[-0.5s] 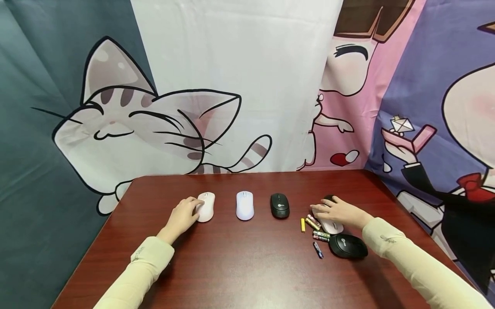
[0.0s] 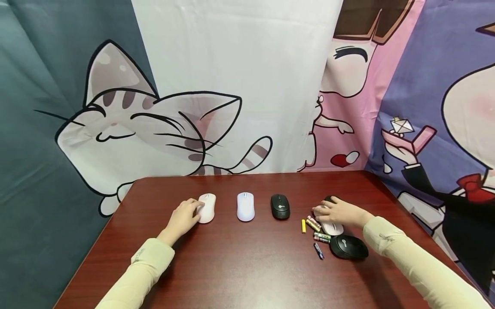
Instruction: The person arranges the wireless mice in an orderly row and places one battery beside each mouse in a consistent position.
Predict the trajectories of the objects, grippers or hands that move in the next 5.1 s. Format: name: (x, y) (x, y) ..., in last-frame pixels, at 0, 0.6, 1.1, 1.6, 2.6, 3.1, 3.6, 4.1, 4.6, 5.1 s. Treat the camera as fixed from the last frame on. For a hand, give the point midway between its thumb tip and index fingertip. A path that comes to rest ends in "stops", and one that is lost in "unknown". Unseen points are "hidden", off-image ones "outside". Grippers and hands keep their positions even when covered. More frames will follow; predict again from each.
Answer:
pale pink wireless mouse: (330, 224) (322, 219) (308, 207) (299, 203) (268, 221) (238, 236) (212, 242) (193, 253) stops
left hand: (199, 211) (200, 210) (197, 211) (197, 212) (189, 217) (187, 215) (186, 212) (187, 207) (188, 203) (188, 203)
right hand: (324, 218) (323, 216) (308, 207) (293, 202) (257, 210) (228, 223) (204, 227) (184, 236) (184, 240) (185, 241)

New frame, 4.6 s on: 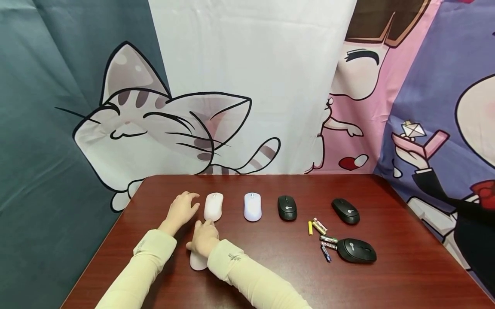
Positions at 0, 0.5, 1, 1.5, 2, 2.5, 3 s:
left hand: (197, 201) (197, 201) (198, 200) (204, 199) (207, 203) (209, 212) (209, 231)
right hand: (192, 238) (193, 238) (192, 231) (213, 217) (230, 216) (254, 213) (295, 212)

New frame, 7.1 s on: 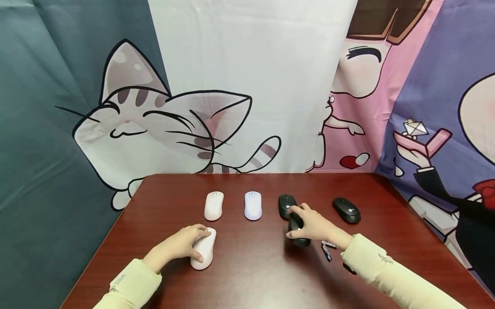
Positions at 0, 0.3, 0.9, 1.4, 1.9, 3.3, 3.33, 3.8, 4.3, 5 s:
black wireless mouse: (299, 230) (281, 227) (262, 239) (254, 246) stops
right hand: (288, 227) (270, 224) (250, 235) (243, 242) (241, 246) (241, 242) (242, 240) (266, 215) (320, 184) (344, 192)

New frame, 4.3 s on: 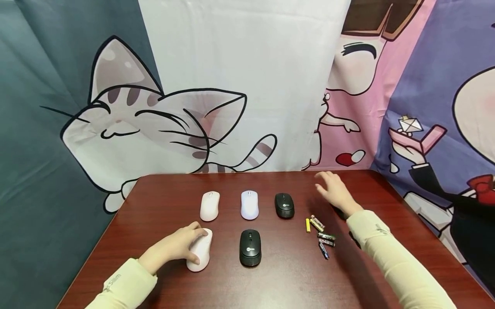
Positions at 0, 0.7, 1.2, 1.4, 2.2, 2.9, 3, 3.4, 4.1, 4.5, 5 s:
black wireless mouse: (343, 208) (343, 208) (342, 207) (342, 207) (340, 207) (340, 200) (338, 198) (332, 196) (311, 202) (304, 213) (295, 235)
left hand: (201, 251) (202, 251) (202, 251) (204, 251) (258, 249) stops
right hand: (316, 182) (340, 190) (335, 199) (333, 202) (332, 203) (332, 193) (330, 191) (324, 187) (303, 192) (294, 204) (286, 227)

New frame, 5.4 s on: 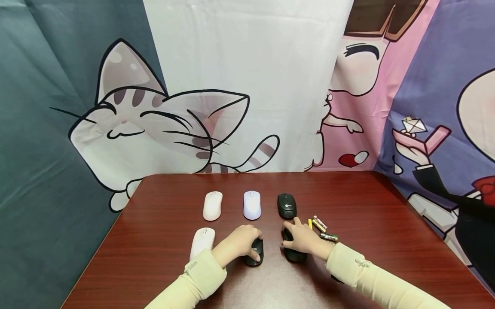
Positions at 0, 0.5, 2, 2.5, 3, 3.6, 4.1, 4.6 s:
left hand: (260, 252) (259, 252) (266, 247) (286, 218) (303, 220) (313, 220) stops
right hand: (283, 239) (282, 242) (314, 215) (329, 211) (333, 204) (350, 197) (359, 197) (359, 198)

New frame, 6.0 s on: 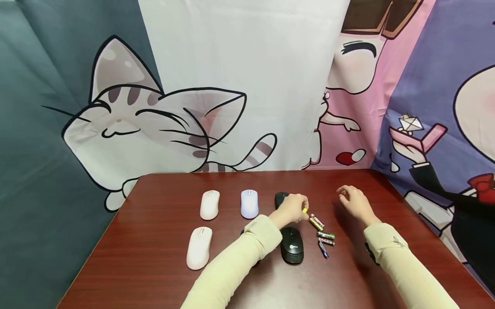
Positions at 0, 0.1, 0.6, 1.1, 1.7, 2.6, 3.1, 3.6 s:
yellow battery: (305, 210) (301, 209) (280, 205) (262, 202) (229, 203) (199, 204) (188, 203) (196, 201)
left hand: (306, 215) (303, 214) (281, 208) (262, 205) (229, 205) (198, 205) (189, 203) (195, 202)
right hand: (340, 194) (337, 194) (325, 191) (310, 189) (290, 191) (246, 198) (217, 198) (205, 201)

